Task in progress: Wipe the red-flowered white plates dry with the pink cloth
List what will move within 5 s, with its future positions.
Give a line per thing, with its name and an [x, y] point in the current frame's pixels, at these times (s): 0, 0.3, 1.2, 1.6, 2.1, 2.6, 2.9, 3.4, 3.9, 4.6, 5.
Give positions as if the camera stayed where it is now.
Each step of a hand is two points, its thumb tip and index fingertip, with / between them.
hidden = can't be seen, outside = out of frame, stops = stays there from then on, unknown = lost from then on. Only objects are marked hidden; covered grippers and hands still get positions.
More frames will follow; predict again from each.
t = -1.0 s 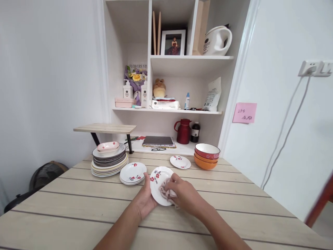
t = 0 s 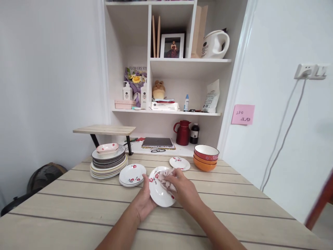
white plate with red flowers: [163, 187] [157, 180] [165, 189] [159, 182] [166, 197] [161, 183] [156, 179] [165, 191] [165, 191] [159, 184] [161, 186]
pink cloth: [168, 180] [165, 191] [168, 179] [163, 187] [162, 183] [169, 178] [164, 187] [158, 191] [168, 180] [161, 191] [160, 194]
left hand: [147, 174]/[164, 173] [140, 173]/[157, 169] [151, 175]/[166, 174] [143, 173]/[161, 170] [152, 176]/[170, 178] [143, 173]/[162, 170] [138, 172]/[157, 168] [150, 175]/[168, 179] [150, 175]/[168, 176] [145, 173]/[163, 173] [149, 174]/[165, 175]
right hand: [171, 190]/[165, 181] [166, 201]/[162, 194] [171, 187]/[164, 177] [166, 196]/[161, 189] [164, 192]/[157, 180] [172, 186]/[167, 177] [166, 195]/[161, 186] [160, 203]/[152, 193] [171, 189]/[164, 178] [164, 201]/[157, 193] [162, 204]/[155, 195]

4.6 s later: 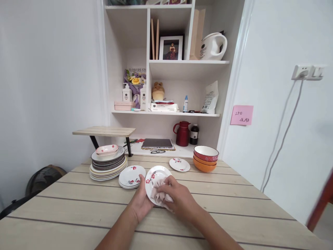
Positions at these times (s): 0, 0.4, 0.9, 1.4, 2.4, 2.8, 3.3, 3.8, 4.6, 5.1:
white plate with red flowers: [159, 185] [161, 188] [165, 198] [163, 189] [166, 202] [166, 195] [160, 186] [165, 199] [167, 197] [161, 185]
pink cloth: [161, 193] [160, 196] [162, 185] [170, 179] [161, 188] [169, 181] [167, 187] [161, 186] [160, 193] [170, 188]
left hand: [145, 174]/[162, 175] [148, 175]/[165, 177] [154, 178]/[167, 179] [149, 176]/[164, 176] [154, 180]/[168, 182] [152, 178]/[169, 180] [145, 175]/[161, 173] [153, 179]/[168, 181] [153, 179]/[169, 181] [146, 175]/[161, 173]
right hand: [164, 203]/[157, 194] [162, 206]/[154, 197] [166, 194]/[158, 183] [173, 188]/[167, 178] [164, 199]/[156, 188] [172, 188]/[166, 178] [170, 195]/[163, 187] [163, 198]/[156, 185] [163, 203]/[153, 191] [173, 192]/[168, 182]

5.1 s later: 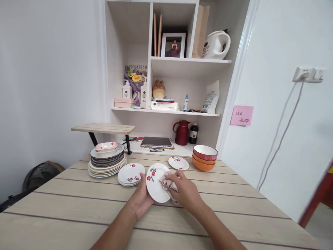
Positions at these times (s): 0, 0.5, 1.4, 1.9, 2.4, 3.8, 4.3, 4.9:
white plate with red flowers: [160, 183] [165, 193] [165, 192] [162, 186] [166, 192] [156, 179] [163, 188] [165, 192]
pink cloth: [169, 186] [159, 189] [160, 191] [162, 192] [169, 177] [163, 189] [169, 183] [163, 185]
left hand: [145, 173]/[161, 171] [151, 176]/[168, 179] [152, 178]/[168, 180] [147, 174]/[164, 174] [153, 178]/[168, 179] [142, 172]/[153, 167] [151, 176]/[167, 177] [154, 178]/[168, 178]
right hand: [172, 190]/[167, 180] [161, 201]/[152, 186] [166, 202]/[159, 194] [172, 201]/[163, 191] [175, 185]/[168, 173] [170, 200]/[162, 185] [175, 191]/[168, 180] [168, 196]/[157, 182]

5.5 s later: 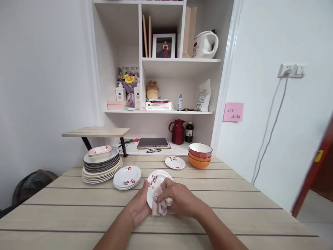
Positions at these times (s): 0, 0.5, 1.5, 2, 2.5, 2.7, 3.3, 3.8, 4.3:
pink cloth: [161, 202] [169, 195] [160, 183] [156, 194] [164, 206] [169, 199] [166, 180] [158, 183] [156, 202]
right hand: [168, 214]/[157, 205] [176, 202]/[167, 197] [166, 193]/[155, 180] [162, 207]/[146, 193] [173, 213]/[158, 207] [177, 205]/[163, 199] [170, 190]/[163, 176] [164, 196]/[152, 177] [161, 216]/[152, 205]

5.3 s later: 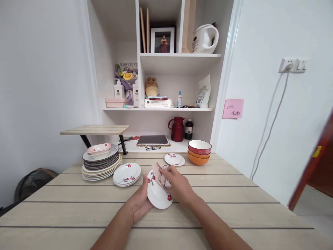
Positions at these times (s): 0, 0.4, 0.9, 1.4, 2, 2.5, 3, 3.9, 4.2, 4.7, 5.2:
pink cloth: [163, 176] [160, 177] [157, 183] [156, 190] [158, 200] [169, 191] [165, 180] [157, 202] [169, 200] [166, 183] [158, 181]
right hand: [169, 188]/[159, 170] [169, 190]/[156, 174] [167, 195]/[153, 187] [167, 201]/[154, 199] [168, 210]/[158, 209] [178, 198]/[170, 196] [171, 187]/[162, 178] [167, 212]/[152, 207] [178, 203]/[167, 207] [170, 188]/[163, 181] [160, 195]/[153, 179]

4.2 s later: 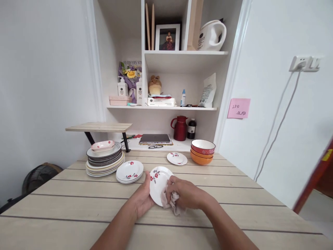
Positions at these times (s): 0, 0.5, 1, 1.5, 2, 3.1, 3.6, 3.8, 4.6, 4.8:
pink cloth: [171, 199] [168, 182] [161, 179] [159, 187] [164, 193] [166, 179] [167, 181] stops
right hand: [180, 202]/[169, 205] [173, 186]/[166, 179] [163, 193]/[155, 177] [160, 208]/[158, 198] [171, 212]/[172, 206] [171, 187]/[160, 174] [171, 188]/[160, 176] [172, 189]/[160, 177] [172, 189]/[161, 180] [173, 189]/[161, 182]

